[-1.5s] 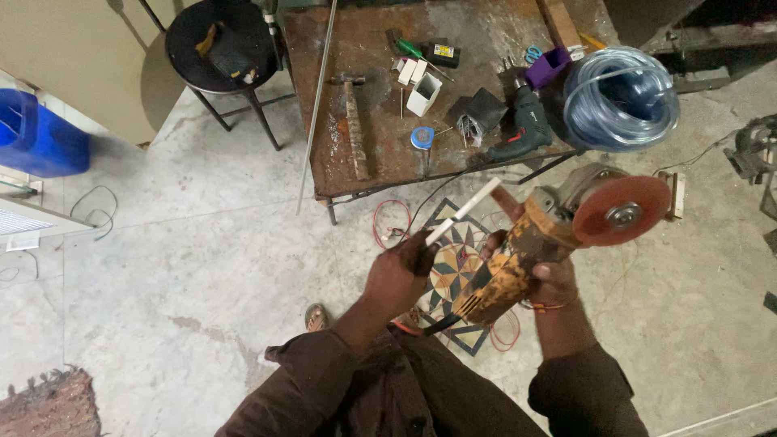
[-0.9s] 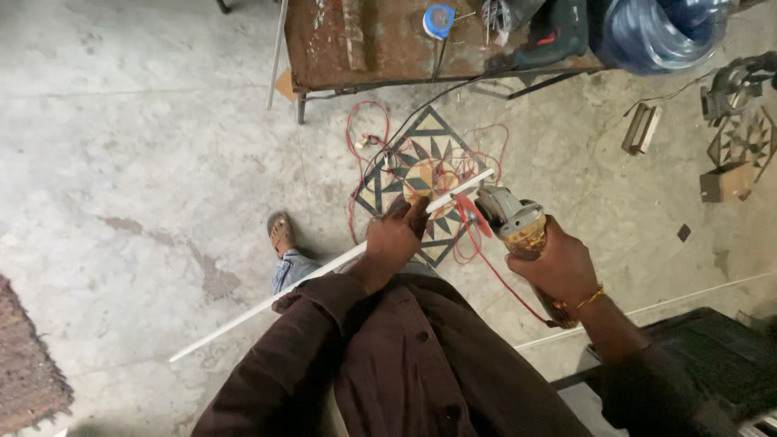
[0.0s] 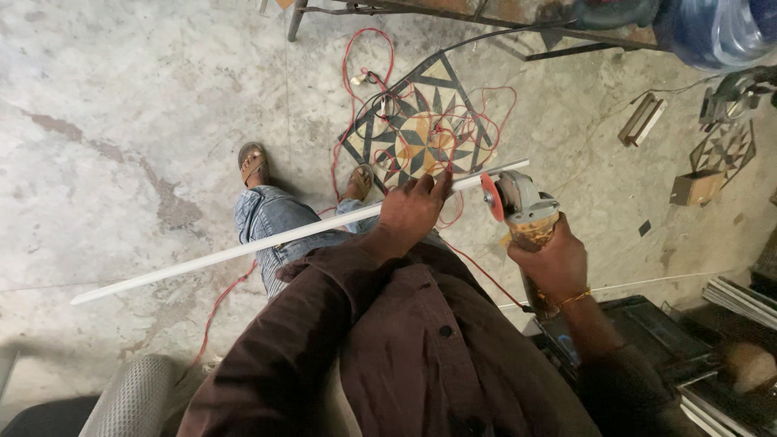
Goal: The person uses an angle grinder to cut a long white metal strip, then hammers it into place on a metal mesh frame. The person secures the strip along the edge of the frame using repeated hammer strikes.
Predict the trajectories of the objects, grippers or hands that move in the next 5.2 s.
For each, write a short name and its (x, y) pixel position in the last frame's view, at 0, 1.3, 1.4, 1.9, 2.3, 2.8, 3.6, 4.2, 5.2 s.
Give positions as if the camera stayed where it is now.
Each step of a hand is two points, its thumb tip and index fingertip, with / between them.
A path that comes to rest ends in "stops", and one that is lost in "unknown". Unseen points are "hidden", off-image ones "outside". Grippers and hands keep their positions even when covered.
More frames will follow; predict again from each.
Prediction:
yellow angle grinder with red disc: (531, 228) (529, 223) (528, 222) (527, 219) (526, 218) (522, 218) (521, 212) stops
long white metal strip: (297, 233) (288, 237) (288, 237) (284, 239) (283, 240) (280, 244) (277, 245) (273, 248) (265, 249)
left hand: (445, 195)/(446, 170) (446, 188)/(439, 175) (443, 188)/(438, 176) (442, 187)/(439, 178) (441, 189)/(440, 176) (438, 194)/(435, 181) (438, 196)/(438, 180) (442, 191)/(436, 183) (436, 192)/(436, 176)
right hand: (509, 242)/(543, 214) (510, 239)/(546, 205) (510, 238)/(546, 205) (509, 237)/(546, 204) (508, 236)/(544, 206) (506, 237)/(542, 205) (503, 230)/(539, 201) (501, 230)/(537, 199) (508, 227)/(540, 193)

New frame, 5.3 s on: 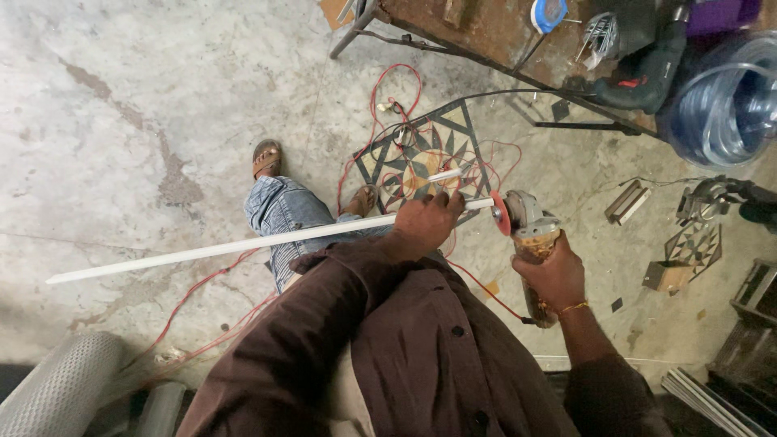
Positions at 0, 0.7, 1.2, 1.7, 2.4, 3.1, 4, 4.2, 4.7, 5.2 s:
yellow angle grinder with red disc: (533, 242) (550, 187) (518, 169) (562, 129) outside outside stops
long white metal strip: (279, 239) (342, 212) (286, 159) (436, 162) (333, 143) hidden outside outside outside outside
left hand: (452, 217)/(456, 198) (467, 251)/(485, 213) (434, 230)/(462, 199) (454, 212)/(412, 197) (378, 147)/(366, 130) unknown
right hand: (514, 257)/(546, 230) (555, 165)/(545, 163) (507, 150)/(496, 144) (523, 127)/(501, 111) (506, 41)/(533, 32) (455, 61)/(464, 33) (414, 94)/(397, 100) (432, 88)/(411, 97) (457, 90)/(437, 89) (749, 47)/(736, 39)

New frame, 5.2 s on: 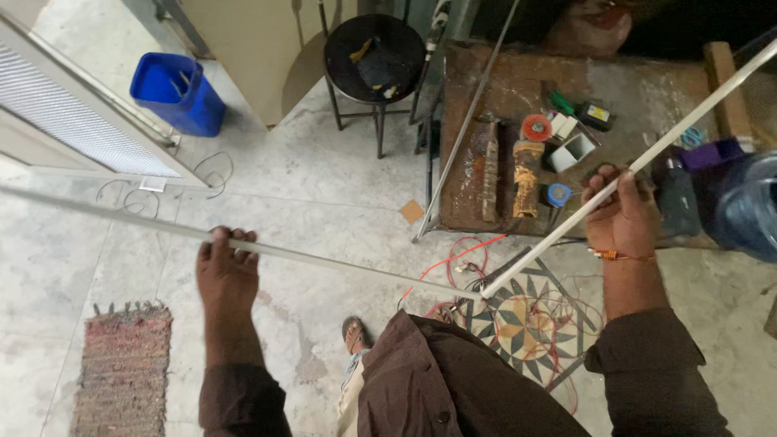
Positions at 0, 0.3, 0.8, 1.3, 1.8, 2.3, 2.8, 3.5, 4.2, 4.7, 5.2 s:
wooden-handled hammer: (490, 168) (490, 168) (490, 168) (490, 168) (490, 168) (490, 168) (490, 168) (490, 168) (490, 168) (484, 122) (521, 136)
long white metal strip: (231, 243) (223, 271) (245, 232) (325, 263) (306, 284) (419, 268) (307, 204) (393, 243) (430, 247) (436, 272) (419, 302)
long white metal strip: (637, 166) (635, 212) (602, 184) (505, 149) (482, 120) (477, 98) stops
long white metal strip: hidden hidden hidden hidden hidden (417, 275) (605, 194) (551, 154) (487, 70) (486, 91) (486, 91)
left hand: (219, 231)/(224, 235) (196, 263)/(208, 263) (257, 233)/(260, 222) (321, 301)/(329, 293) (313, 349)/(311, 342) (396, 322)/(391, 318) (285, 230)/(282, 212) (376, 297)/(376, 290) (420, 325)/(412, 312) (420, 322)/(414, 318) (413, 319)/(408, 318)
right hand: (630, 176)/(620, 174) (639, 202)/(642, 203) (567, 199)/(555, 200) (487, 225)/(484, 236) (462, 166)/(464, 161) (415, 291)/(408, 286) (519, 238)/(514, 233) (533, 183)/(532, 184) (468, 121)/(471, 119) (476, 161)/(492, 130) (519, 166)/(517, 163)

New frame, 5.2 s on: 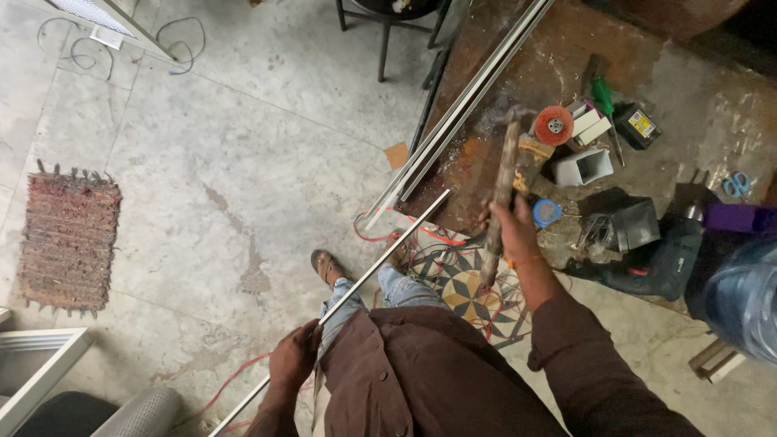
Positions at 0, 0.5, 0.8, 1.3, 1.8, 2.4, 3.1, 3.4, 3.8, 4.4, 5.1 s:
wooden-handled hammer: (503, 192) (483, 238) (491, 232) (486, 239) (483, 235) (504, 240) (407, 250) (436, 230) (488, 232) (481, 231) (473, 226)
long white metal strip: (334, 310) (322, 321) (319, 327) (332, 325) (329, 323) (151, 310) (298, 335) (309, 328) (322, 321) (323, 318) (357, 306)
left hand: (320, 329)/(317, 322) (320, 327)/(317, 322) (321, 328)/(319, 322) (324, 325)/(326, 328) (321, 325)/(326, 335) (183, 298)/(191, 307) (337, 317)/(316, 303) (352, 291)/(348, 289) (359, 282)/(354, 281) (360, 282)/(355, 283) (367, 283)/(374, 295)
right hand: (495, 202)/(494, 195) (475, 251)/(489, 246) (480, 252)/(496, 246) (477, 254)/(489, 249) (472, 256)/(488, 246) (479, 259)/(488, 253) (416, 273)/(419, 255) (439, 253)/(448, 226) (482, 254)/(496, 244) (473, 251)/(489, 242) (464, 249)/(480, 236)

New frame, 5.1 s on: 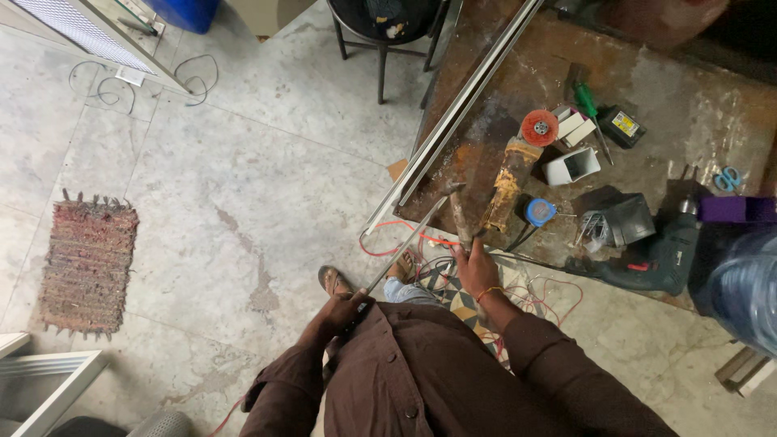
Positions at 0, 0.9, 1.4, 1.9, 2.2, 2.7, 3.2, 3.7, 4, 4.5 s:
wooden-handled hammer: (463, 228) (430, 263) (487, 267) (488, 218) (495, 212) (512, 252) (518, 260) (511, 258) (518, 262) (506, 229)
long white metal strip: (352, 310) (257, 214) (506, 138) (506, 140) (508, 141) (526, 142) stops
long white metal strip: (469, 102) (469, 102) (469, 102) (469, 102) (469, 102) (495, 107) (463, 160) (432, 227) (390, 272) (370, 305)
left hand: (364, 289)/(373, 302) (365, 262)/(362, 256) (398, 224)/(392, 211) (405, 231)/(400, 230) (411, 225)/(403, 215) (439, 206)/(430, 205) (373, 280)/(363, 259) (347, 324)/(342, 322) (333, 325)/(327, 314) (314, 358)/(311, 351)
right hand: (457, 252)/(472, 239) (438, 290)/(448, 267) (472, 277)/(488, 278) (470, 228)/(489, 228) (474, 222)/(493, 224) (489, 262)/(501, 261) (499, 274)/(510, 273) (498, 278)/(506, 267) (503, 278)/(512, 268) (500, 246)/(513, 241)

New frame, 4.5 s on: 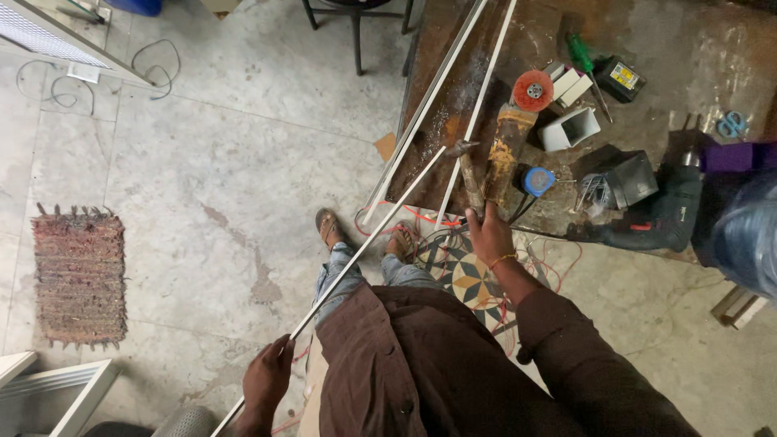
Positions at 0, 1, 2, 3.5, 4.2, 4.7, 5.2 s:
wooden-handled hammer: (474, 194) (475, 192) (467, 194) (471, 184) (450, 203) (364, 222) (437, 219)
long white metal strip: (330, 289) (335, 293) (340, 290) (310, 301) (156, 325) (257, 323) (274, 317)
left hand: (290, 345)/(288, 339) (295, 340)/(299, 350) (296, 342)/(304, 360) (278, 342)/(274, 342) (136, 310)/(173, 315) (316, 311)/(313, 306) (341, 273)/(340, 264)
right hand: (468, 213)/(482, 206) (465, 208)/(484, 197) (461, 209)/(479, 197) (463, 206)/(483, 191) (433, 232)/(439, 207) (381, 254)/(385, 227) (434, 237)/(445, 220)

